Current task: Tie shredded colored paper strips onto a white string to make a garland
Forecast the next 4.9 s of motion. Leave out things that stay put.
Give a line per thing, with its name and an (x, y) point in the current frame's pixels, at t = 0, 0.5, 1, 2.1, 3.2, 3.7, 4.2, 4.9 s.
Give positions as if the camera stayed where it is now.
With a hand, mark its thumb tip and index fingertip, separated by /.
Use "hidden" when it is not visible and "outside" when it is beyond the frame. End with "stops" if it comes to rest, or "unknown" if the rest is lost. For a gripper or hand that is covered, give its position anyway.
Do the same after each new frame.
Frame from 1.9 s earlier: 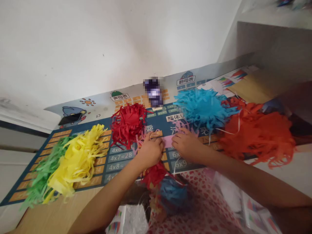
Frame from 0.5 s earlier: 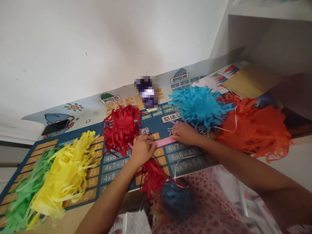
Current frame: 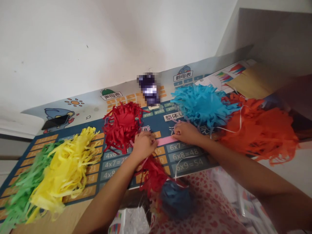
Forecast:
left hand: (156, 141)/(154, 145) (159, 141)/(162, 138) (164, 146)/(162, 144) (156, 140)/(155, 142) (162, 142)/(159, 142) (159, 141)/(159, 143) (157, 141)/(157, 142) (159, 140)/(160, 139)
right hand: (173, 135)/(178, 137) (174, 134)/(177, 132) (174, 139)/(175, 139) (175, 134)/(177, 135) (171, 136)/(172, 137) (169, 137)/(171, 139) (174, 135)/(176, 136) (174, 134)/(173, 134)

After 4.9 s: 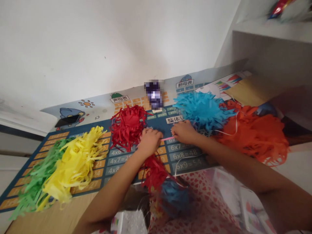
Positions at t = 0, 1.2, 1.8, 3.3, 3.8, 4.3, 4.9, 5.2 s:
pink fringed paper strip: (168, 138) (176, 167) (176, 176) hidden (126, 205) (139, 197) (153, 177) (155, 179)
white string: (178, 163) (178, 163) (178, 163) (178, 163) (178, 163) (178, 163) (177, 172) (177, 173)
left hand: (161, 140)/(162, 139) (163, 157)/(168, 154) (166, 159)/(170, 155) unknown
right hand: (175, 136)/(174, 136) (165, 157)/(170, 158) (166, 157)/(168, 155) (177, 114)/(177, 115) (175, 117)/(178, 115) (175, 111)/(173, 111) (174, 172)/(173, 171) (174, 172)/(175, 174)

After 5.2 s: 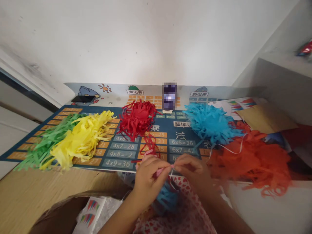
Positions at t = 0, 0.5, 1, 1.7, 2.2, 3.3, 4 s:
pink fringed paper strip: (156, 168) (156, 168) (153, 164) (150, 163) (150, 163) (152, 166) (157, 175)
left hand: (170, 167)/(171, 169) (171, 168)/(172, 170) (173, 171)/(174, 173) (171, 174)/(174, 175) (168, 173)/(171, 178) (175, 180)/(176, 178) (170, 176)/(171, 179)
right hand: (175, 167)/(176, 168) (175, 167)/(176, 168) (176, 170)/(176, 172) (175, 173)/(175, 175) (175, 174)/(175, 175) (176, 176)/(178, 182) (176, 170)/(178, 176)

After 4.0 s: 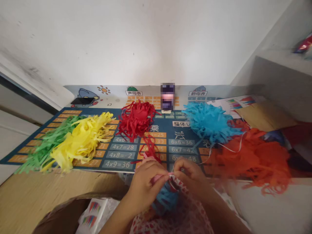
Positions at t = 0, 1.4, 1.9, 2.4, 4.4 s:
pink fringed paper strip: (156, 174) (161, 174) (165, 180) hidden (155, 183)
white string: (172, 176) (171, 176) (183, 167) (190, 162) (183, 173)
left hand: (169, 176)/(170, 178) (166, 166)/(169, 167) (164, 169)/(167, 170) unknown
right hand: (175, 170)/(176, 175) (171, 164)/(167, 165) (173, 167)/(168, 166) (227, 143)/(226, 144) (220, 162)/(210, 161)

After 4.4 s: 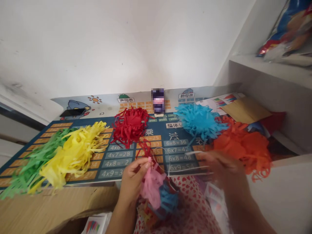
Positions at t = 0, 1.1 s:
pink fringed paper strip: (153, 184) (159, 187)
white string: (178, 170) (163, 164)
left hand: (149, 162)/(149, 160) (157, 164)/(154, 166)
right hand: (208, 155)/(201, 155) (170, 166)/(171, 177)

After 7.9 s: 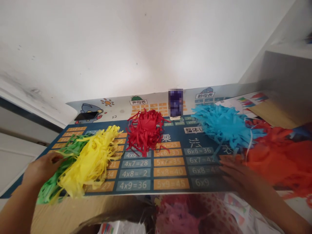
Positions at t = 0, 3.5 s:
green fringed paper sheet: (61, 166) outside
left hand: (66, 156)/(62, 162) outside

